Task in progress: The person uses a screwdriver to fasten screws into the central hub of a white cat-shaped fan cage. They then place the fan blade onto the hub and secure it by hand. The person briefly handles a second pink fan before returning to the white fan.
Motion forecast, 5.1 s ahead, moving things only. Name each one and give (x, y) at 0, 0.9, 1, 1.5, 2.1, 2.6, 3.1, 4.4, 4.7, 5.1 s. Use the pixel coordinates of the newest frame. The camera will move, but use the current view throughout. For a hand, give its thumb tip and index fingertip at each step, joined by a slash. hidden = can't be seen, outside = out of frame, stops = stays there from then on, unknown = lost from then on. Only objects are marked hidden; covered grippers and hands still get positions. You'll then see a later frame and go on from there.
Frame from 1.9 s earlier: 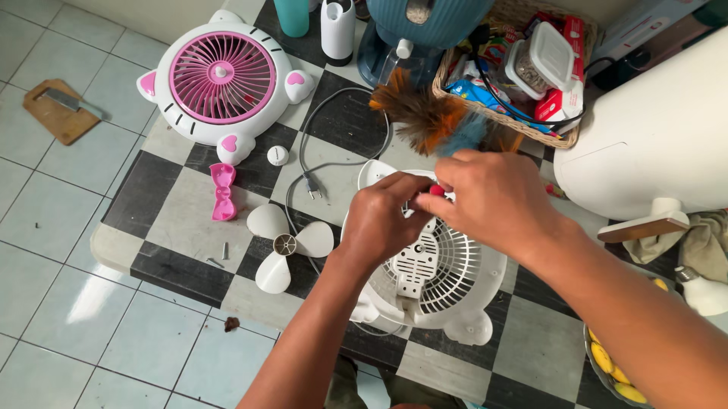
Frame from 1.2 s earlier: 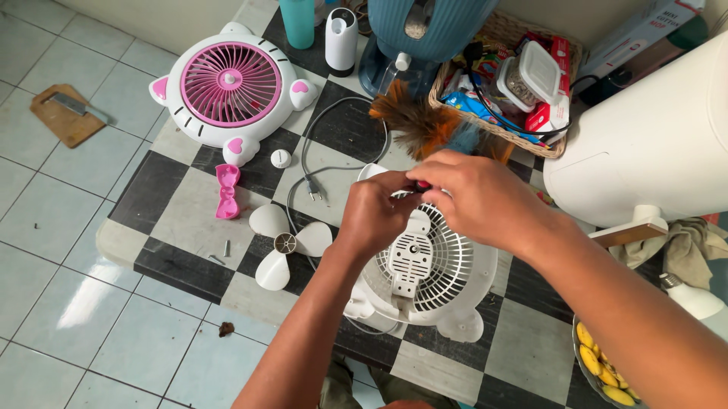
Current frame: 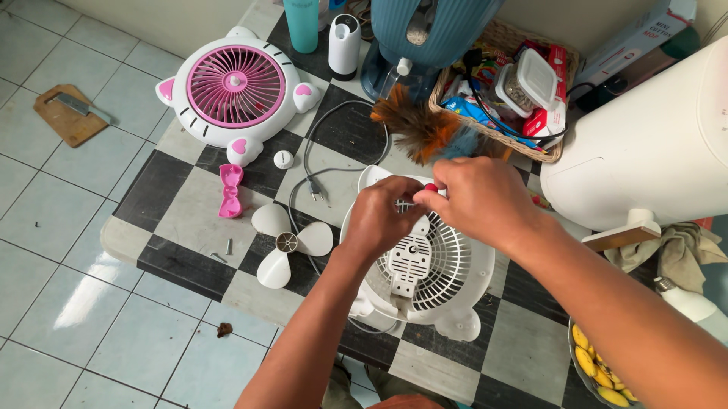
left hand: (426, 206)/(424, 187) (430, 206)/(429, 188) (425, 199)/(425, 187) (428, 205)/(426, 187) (431, 201)/(430, 186) (428, 196)/(429, 181) (433, 200)/(430, 186) (434, 205)/(426, 191) (430, 209)/(429, 193) (431, 261)/(394, 217)
right hand: (421, 200)/(446, 189) (428, 197)/(448, 189) (432, 205)/(423, 181) (432, 192)/(426, 182) (426, 193)/(447, 180) (431, 198)/(431, 168) (436, 193)/(429, 182) (426, 203)/(435, 189) (422, 203)/(444, 196) (437, 193)/(434, 176)

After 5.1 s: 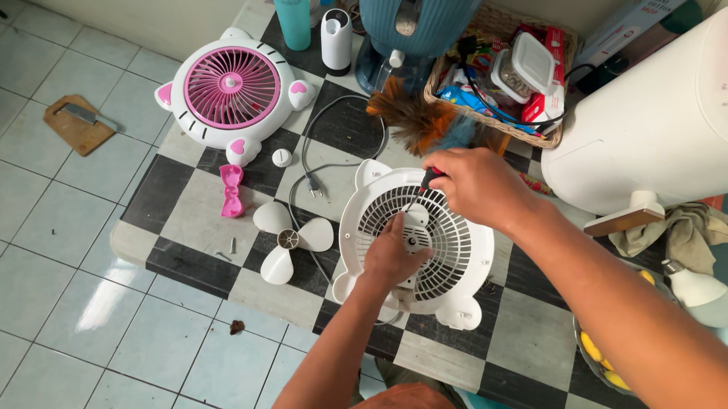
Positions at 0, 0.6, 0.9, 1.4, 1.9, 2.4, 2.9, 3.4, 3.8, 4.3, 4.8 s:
red and black screwdriver: (424, 185) (424, 185) (422, 186) (424, 181) (424, 181) (429, 178) (500, 171) (502, 192) (516, 193) (534, 201) (542, 211)
left hand: (433, 251)/(394, 209) (431, 252)/(400, 206) (430, 253)/(400, 208) (429, 253)/(398, 208) (429, 253)/(399, 207) (430, 254)/(400, 206) (350, 149)/(354, 147) (345, 141)/(350, 135) (361, 134)/(363, 130) (415, 203)/(409, 199) (420, 206)/(412, 200)
right hand: (431, 183)/(427, 166) (418, 175)/(425, 165) (429, 190)/(420, 176) (413, 189)/(434, 181) (417, 186)/(416, 174) (414, 180)/(443, 181) (521, 168)/(522, 157) (525, 196)/(523, 189) (545, 197)/(543, 187) (584, 200)/(576, 190) (594, 216)/(586, 204)

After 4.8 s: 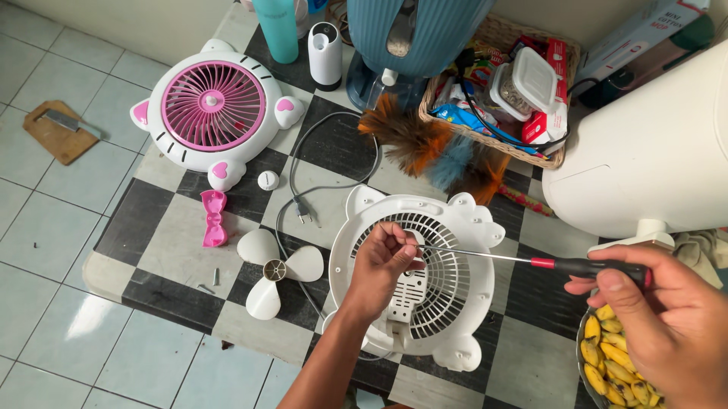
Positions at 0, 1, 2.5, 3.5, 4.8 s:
red and black screwdriver: (546, 262) (550, 270) (475, 234) (497, 230) (466, 242)
left hand: (413, 247)/(404, 240) (415, 249)/(406, 241) (419, 245)/(423, 232) (411, 248)/(422, 241) (410, 246)/(422, 223)
right hand: (605, 275)/(595, 258) (607, 283)/(598, 263) (488, 236)/(498, 220) (519, 232)/(526, 218) (475, 246)/(486, 231)

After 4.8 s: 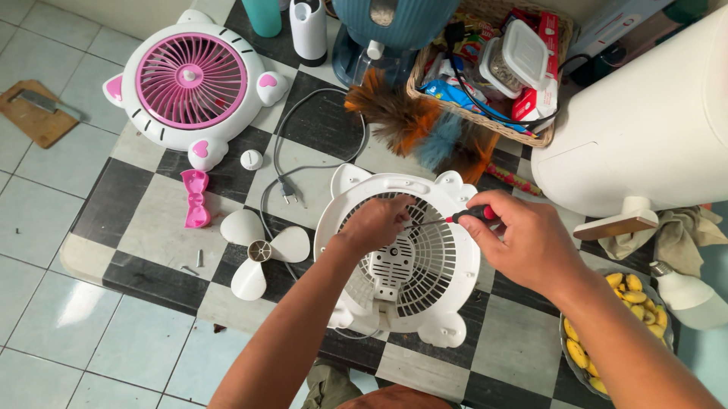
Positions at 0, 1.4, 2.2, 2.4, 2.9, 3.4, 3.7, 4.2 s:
red and black screwdriver: (454, 218) (449, 209) (471, 218) (467, 220) (477, 222) (480, 221) (472, 218) (463, 220)
left hand: (399, 225)/(412, 202) (449, 226)/(454, 207) (463, 241)/(465, 213) (466, 233)/(469, 213) (472, 232)/(477, 213) (475, 231)/(481, 211) (475, 239)/(475, 215) (466, 237)/(466, 215)
right hand: (463, 222)/(474, 207) (442, 222)/(461, 190) (475, 220)/(500, 220) (480, 242)/(483, 211) (488, 241)/(489, 218) (492, 244)/(492, 220) (478, 224)/(510, 229) (468, 224)/(497, 227)

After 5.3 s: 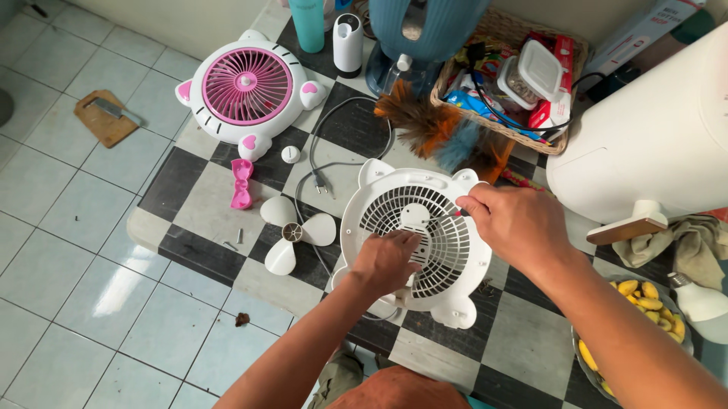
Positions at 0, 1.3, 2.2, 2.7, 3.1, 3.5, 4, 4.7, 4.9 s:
red and black screwdriver: (461, 212) (445, 202) (437, 207) (455, 221) (458, 217) (465, 224) (457, 215) (467, 205) (468, 205)
left hand: (417, 268)/(416, 237) (403, 267)/(413, 230) (430, 238)/(427, 199) (430, 271)/(399, 208) (433, 273)/(401, 210) (434, 273)/(401, 210) (435, 259)/(409, 207) (457, 219)/(461, 206) (455, 217)/(463, 205)
right hand: (460, 202)/(476, 207) (444, 201)/(461, 186) (430, 190)/(466, 211) (459, 228)/(471, 225) (462, 224)/(475, 220) (474, 237)/(481, 215) (458, 193)/(478, 199) (472, 208)/(485, 202) (466, 213)/(478, 185)

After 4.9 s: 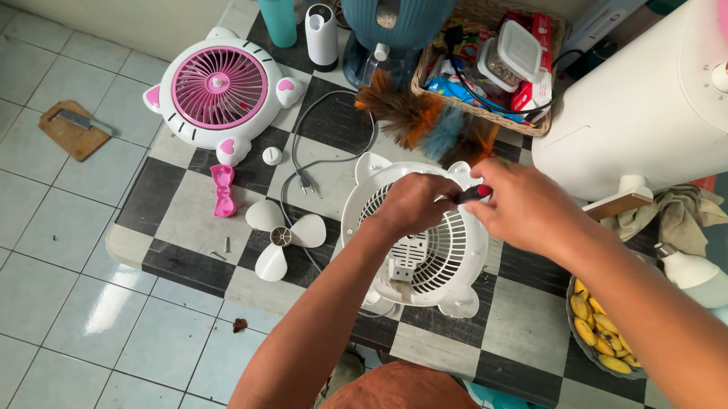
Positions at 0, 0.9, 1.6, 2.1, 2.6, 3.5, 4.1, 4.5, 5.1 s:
right hand: (465, 205)/(475, 175) (478, 201)/(487, 176) (470, 211)/(465, 181) (463, 198)/(488, 199) (467, 204)/(475, 188) (466, 199)/(491, 200) (471, 202)/(482, 192) (469, 201)/(480, 185) (472, 196)/(485, 183)

